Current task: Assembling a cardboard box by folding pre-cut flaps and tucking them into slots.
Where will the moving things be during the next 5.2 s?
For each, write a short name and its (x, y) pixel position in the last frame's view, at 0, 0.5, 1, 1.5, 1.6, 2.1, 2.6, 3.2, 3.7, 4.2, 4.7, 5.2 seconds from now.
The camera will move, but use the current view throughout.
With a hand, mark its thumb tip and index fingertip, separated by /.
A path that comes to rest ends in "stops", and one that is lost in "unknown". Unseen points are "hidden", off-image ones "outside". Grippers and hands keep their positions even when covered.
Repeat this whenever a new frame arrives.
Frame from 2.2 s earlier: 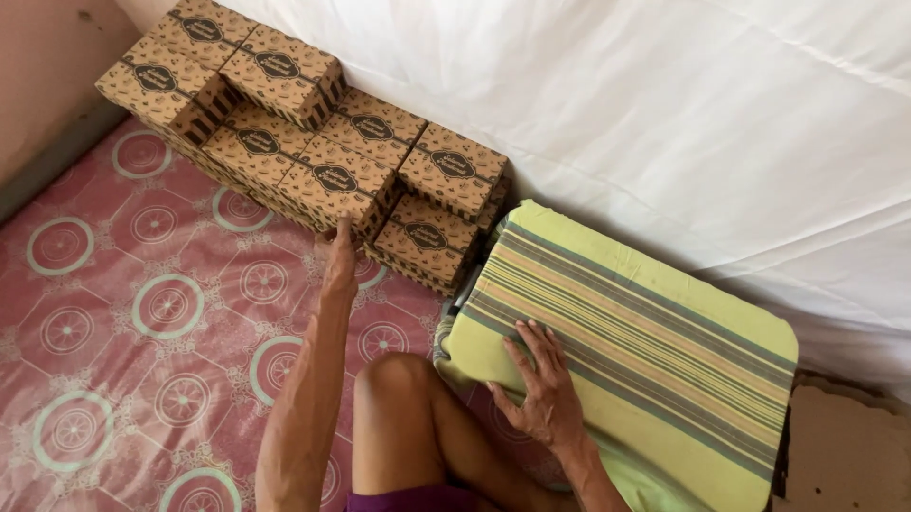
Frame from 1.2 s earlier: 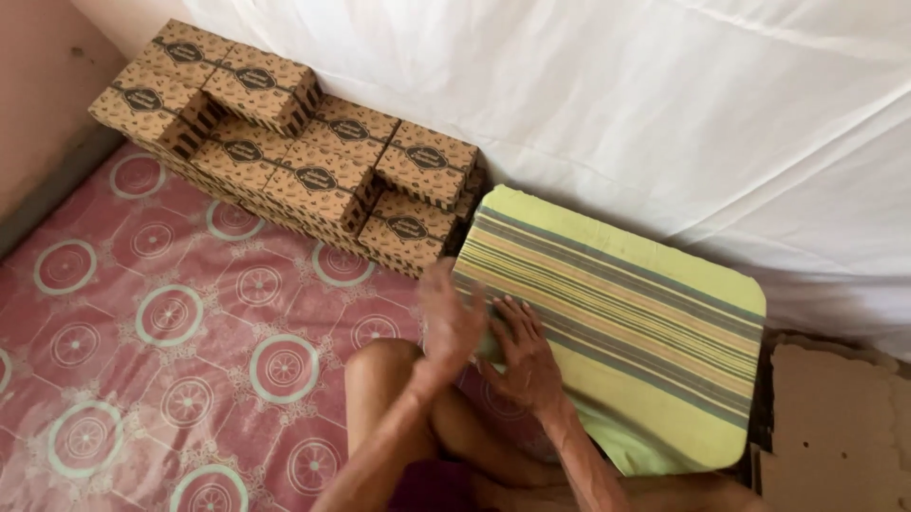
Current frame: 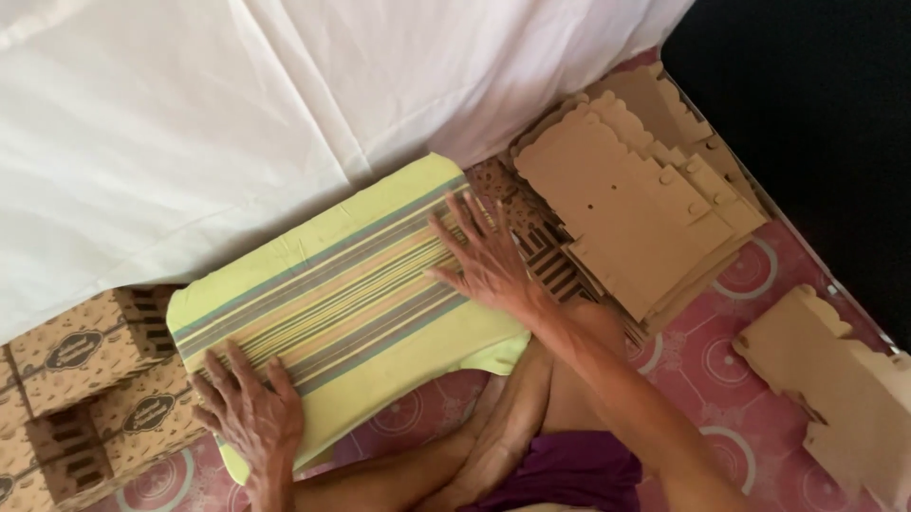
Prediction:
printed cardboard box blank: (612, 210) (612, 210) (612, 210) (612, 210) (612, 210) (612, 210) (612, 210) (612, 210) (612, 210) (701, 240) (734, 231) (719, 240)
left hand: (276, 361)/(231, 344) (238, 324)/(196, 306) (235, 250)/(201, 223) (268, 223)/(238, 197) (273, 223)/(241, 196) (277, 221)/(251, 195) (278, 220)/(249, 194) (286, 219)/(259, 193) (292, 219)/(265, 194) (289, 220)/(263, 195) (297, 220)/(271, 202) (302, 224)/(287, 203)
right hand: (430, 271)/(431, 214) (413, 252)/(423, 197) (559, 251)/(574, 220) (609, 262)/(621, 244) (610, 267)/(626, 250) (676, 260)/(692, 243) (742, 283)/(772, 258) (694, 299)/(710, 282) (652, 346)/(670, 318) (679, 348)/(680, 342) (708, 313)/(706, 307) (675, 300)/(668, 296)

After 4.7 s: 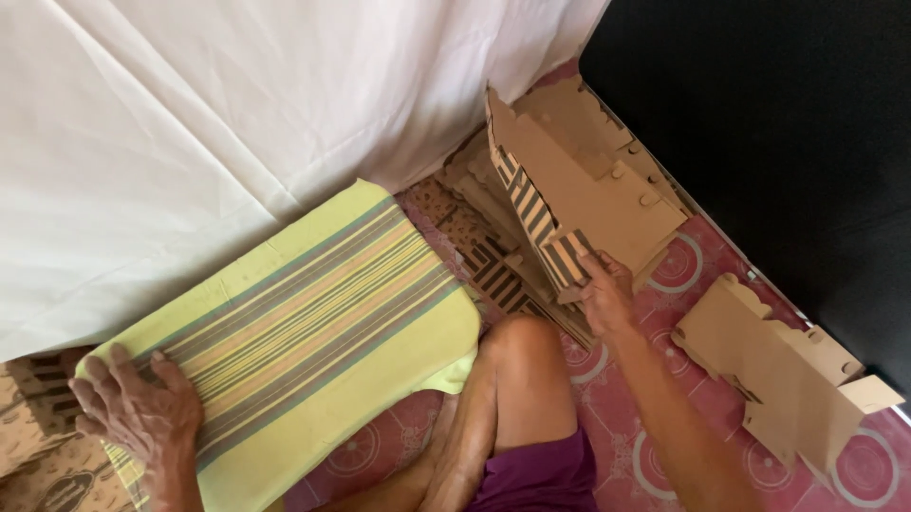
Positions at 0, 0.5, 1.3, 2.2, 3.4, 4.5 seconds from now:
printed cardboard box blank: (548, 192) (541, 208) (493, 235) (491, 236) (489, 237) (543, 194)
left hand: (160, 356)/(121, 351) (169, 357)/(140, 344) (167, 364)/(143, 350) (172, 363)/(145, 347) (167, 363)/(142, 347) (163, 368)/(140, 353)
right hand: (583, 258)/(580, 253) (552, 261)/(546, 259) (540, 287)/(532, 297) (525, 306)/(526, 311) (543, 309)/(547, 312) (606, 259)/(620, 256)

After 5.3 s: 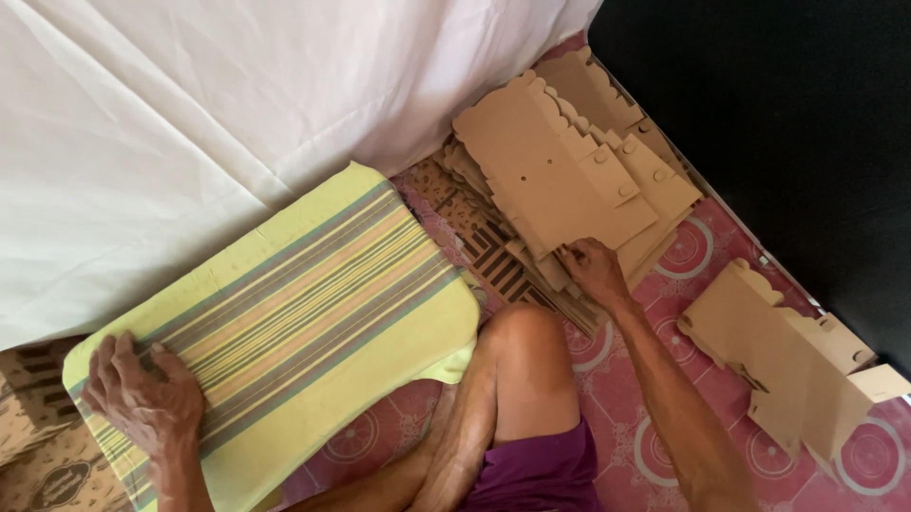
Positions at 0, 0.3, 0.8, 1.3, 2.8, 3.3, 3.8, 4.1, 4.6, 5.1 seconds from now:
printed cardboard box blank: (545, 174) (544, 173) (542, 166) (537, 152) (537, 154) (529, 155) (534, 155) (539, 171) (563, 156) (550, 167)
left hand: (154, 352)/(132, 336) (154, 354)/(132, 339) (156, 350)/(132, 335) (160, 345)/(133, 330) (549, 266)/(547, 279) (558, 256)/(547, 266) (548, 270)/(546, 277) (552, 262)/(551, 270) (555, 266)/(548, 275) (579, 268)/(531, 221)
right hand: (564, 255)/(568, 251) (573, 265)/(576, 264) (588, 231)/(597, 233) (579, 207)/(587, 203) (621, 196)/(627, 194) (611, 201)/(615, 199) (606, 215)/(606, 214) (592, 232)/(595, 230) (653, 202)/(656, 203) (632, 202)/(632, 207)

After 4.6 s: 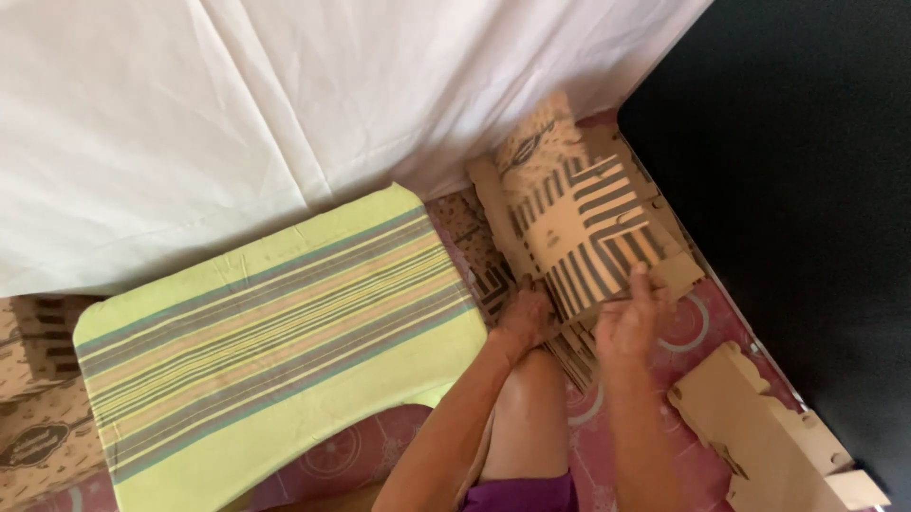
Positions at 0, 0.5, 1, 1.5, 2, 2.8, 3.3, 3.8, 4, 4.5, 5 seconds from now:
printed cardboard box blank: (569, 210) (557, 219) (565, 238) (474, 274) (394, 294) (243, 354) (194, 352) (176, 374) (195, 355) (212, 344) (200, 350)
left hand: (544, 311)/(536, 318) (572, 317)/(533, 266) (492, 305)/(497, 258) (360, 343)/(382, 311) (262, 361)/(287, 328) (108, 426)/(112, 405) outside outside/(14, 379) (38, 388)/(48, 367) (60, 367)/(62, 359) (38, 363)/(56, 357)
right hand: (645, 268)/(648, 269) (626, 264)/(625, 269) (597, 282)/(597, 279) (537, 293)/(569, 264) (503, 222)/(480, 210) (342, 284)/(330, 281) (314, 286)/(265, 274) (270, 283)/(216, 282) (290, 259)/(228, 259) (322, 246)/(263, 233) (310, 281)/(270, 257)

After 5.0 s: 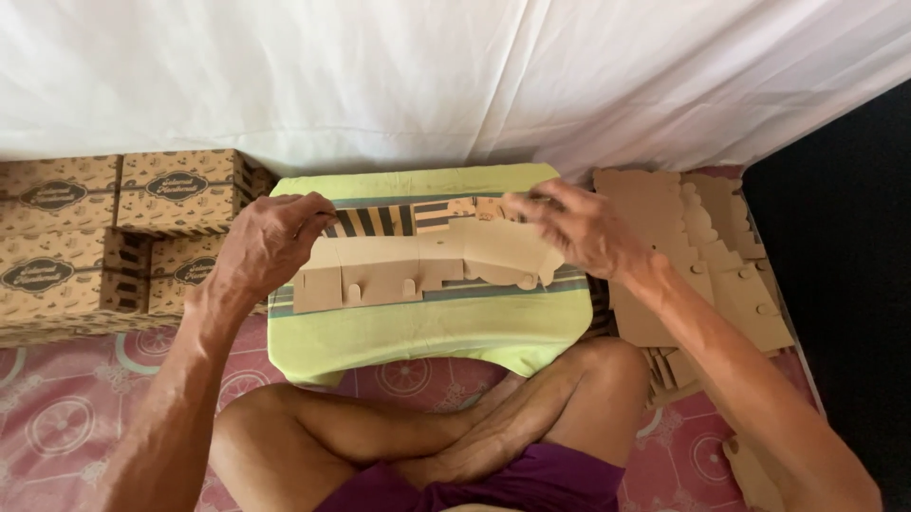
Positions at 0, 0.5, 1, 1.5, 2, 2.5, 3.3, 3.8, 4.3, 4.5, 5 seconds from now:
printed cardboard box blank: (430, 249) (427, 245) (425, 257) (431, 286) (420, 309) (419, 298) (417, 293) stops
left hand: (323, 213)/(334, 214) (312, 212)/(322, 211) (320, 234)/(319, 244) (333, 290)/(336, 289) (338, 338)/(363, 315) (336, 336)/(381, 301) (438, 345)/(441, 294) (427, 321)/(441, 291) (429, 341)/(442, 298) (429, 343)/(440, 299) (442, 317)/(447, 279)
right hand: (534, 226)/(505, 196) (530, 215)/(521, 206) (547, 213)/(533, 211) (546, 284)/(558, 287) (529, 330)/(499, 314) (525, 318)/(498, 302) (525, 311)/(496, 294) (526, 312)/(498, 295) (520, 318)/(493, 299) (505, 338)/(487, 303) (477, 318)/(462, 286)

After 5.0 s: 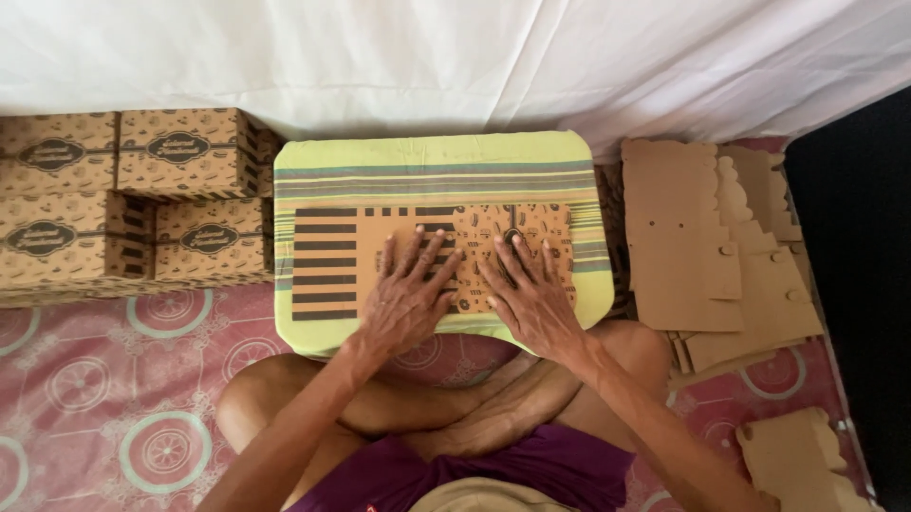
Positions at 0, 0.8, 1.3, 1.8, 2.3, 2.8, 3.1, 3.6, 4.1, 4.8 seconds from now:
left hand: (455, 293)/(462, 252) (380, 264)/(367, 222) (450, 248)/(446, 205) (441, 242)/(441, 202) (405, 241)/(400, 200) (428, 253)/(421, 213) (396, 245)/(393, 207) (345, 234)/(321, 197) (475, 245)/(465, 207) (348, 227)/(330, 187)
right hand: (491, 295)/(477, 260) (521, 204)/(528, 193) (525, 194)/(536, 208) (532, 201)/(540, 213) (516, 203)/(521, 207) (436, 246)/(423, 211) (453, 248)/(445, 212) (479, 251)/(475, 209) (486, 245)/(475, 206) (525, 247)/(524, 206)

